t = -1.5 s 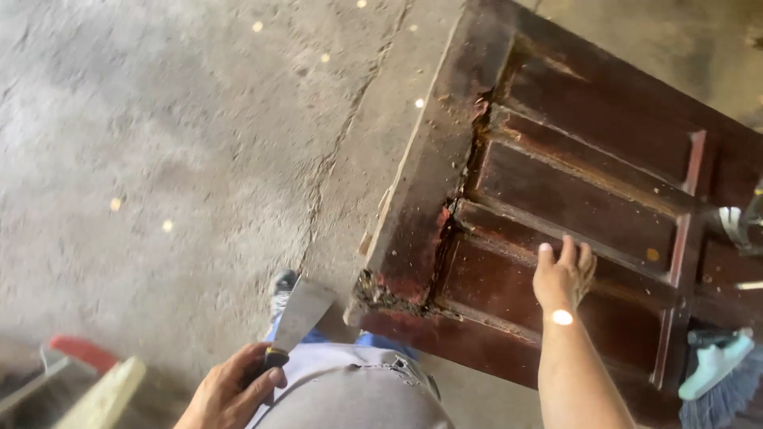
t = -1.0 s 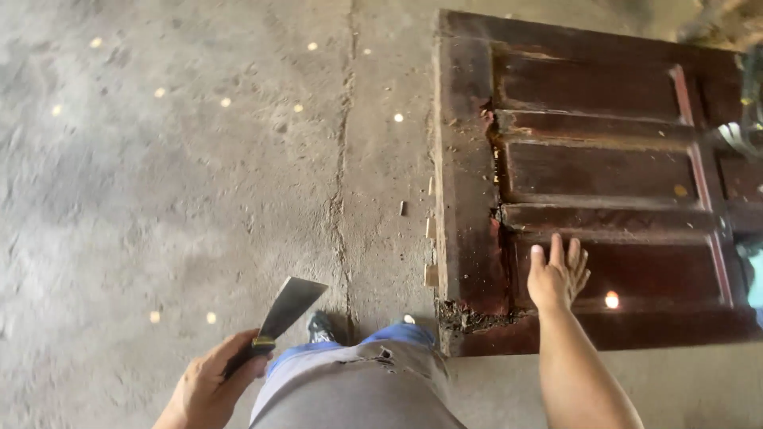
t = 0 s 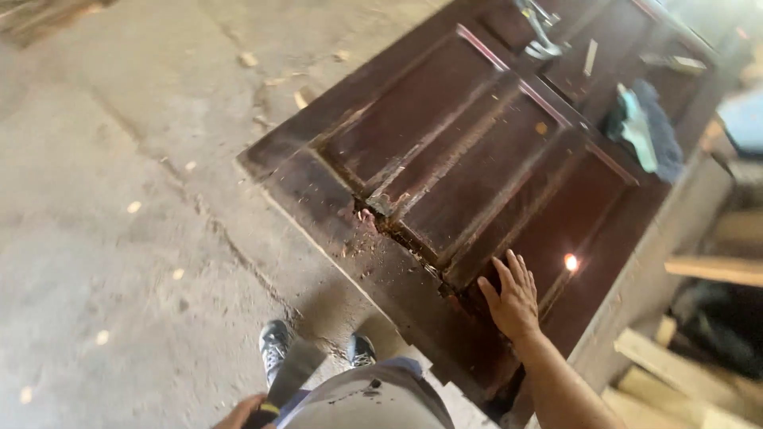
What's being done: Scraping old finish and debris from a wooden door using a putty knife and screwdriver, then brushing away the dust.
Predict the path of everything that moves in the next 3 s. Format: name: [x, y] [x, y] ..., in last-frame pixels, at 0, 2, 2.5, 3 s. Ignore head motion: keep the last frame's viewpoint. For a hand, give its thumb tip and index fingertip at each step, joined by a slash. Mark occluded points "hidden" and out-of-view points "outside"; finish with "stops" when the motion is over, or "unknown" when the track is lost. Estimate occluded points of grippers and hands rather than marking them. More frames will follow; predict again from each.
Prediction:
putty knife with black and yellow handle: [281, 390] [528, 142] [490, 150] [517, 141]
left hand: [272, 426]/[266, 394] [499, 151]/[513, 149] [466, 147]/[487, 145] [500, 148]/[490, 148]

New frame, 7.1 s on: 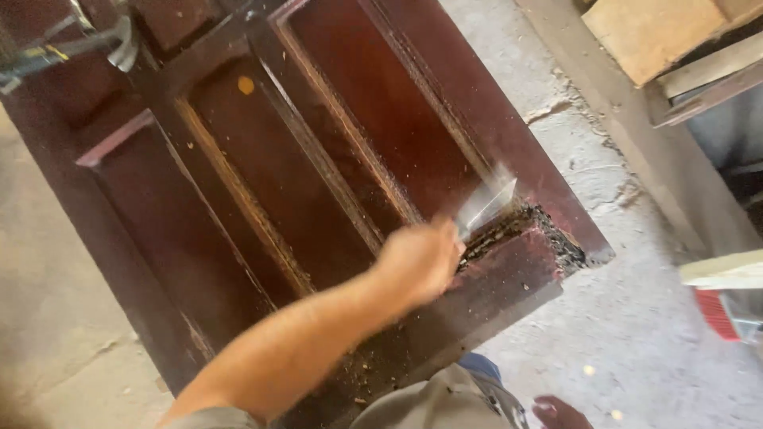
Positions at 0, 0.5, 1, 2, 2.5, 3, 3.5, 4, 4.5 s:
putty knife with black and yellow handle: [473, 214] [426, 217] [467, 326] [349, 406] outside outside outside outside outside
left hand: [440, 256]/[440, 229] [414, 250]/[412, 233] [441, 360]/[441, 324] outside/[322, 423] outside outside outside outside outside
right hand: [530, 402]/[534, 400] [528, 423]/[523, 418] [530, 385]/[525, 380] [562, 305]/[551, 284] [482, 410]/[450, 375] [334, 406]/[356, 351] [359, 411]/[328, 428] outside outside

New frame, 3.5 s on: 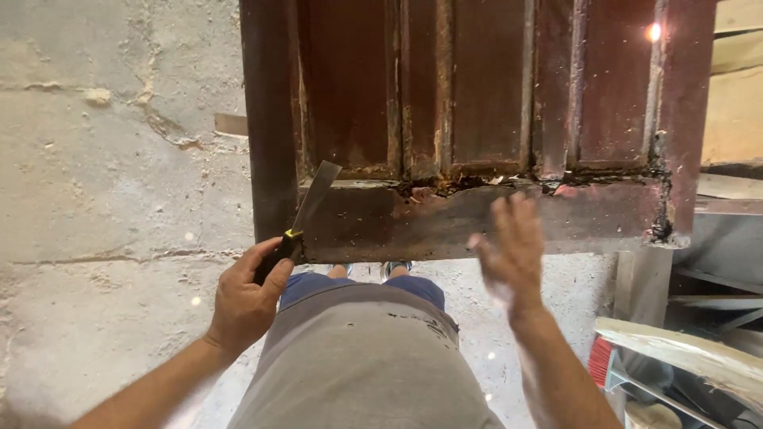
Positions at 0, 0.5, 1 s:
right hand: [468, 241]/[470, 228] [459, 274]/[441, 264] [428, 326]/[425, 302]

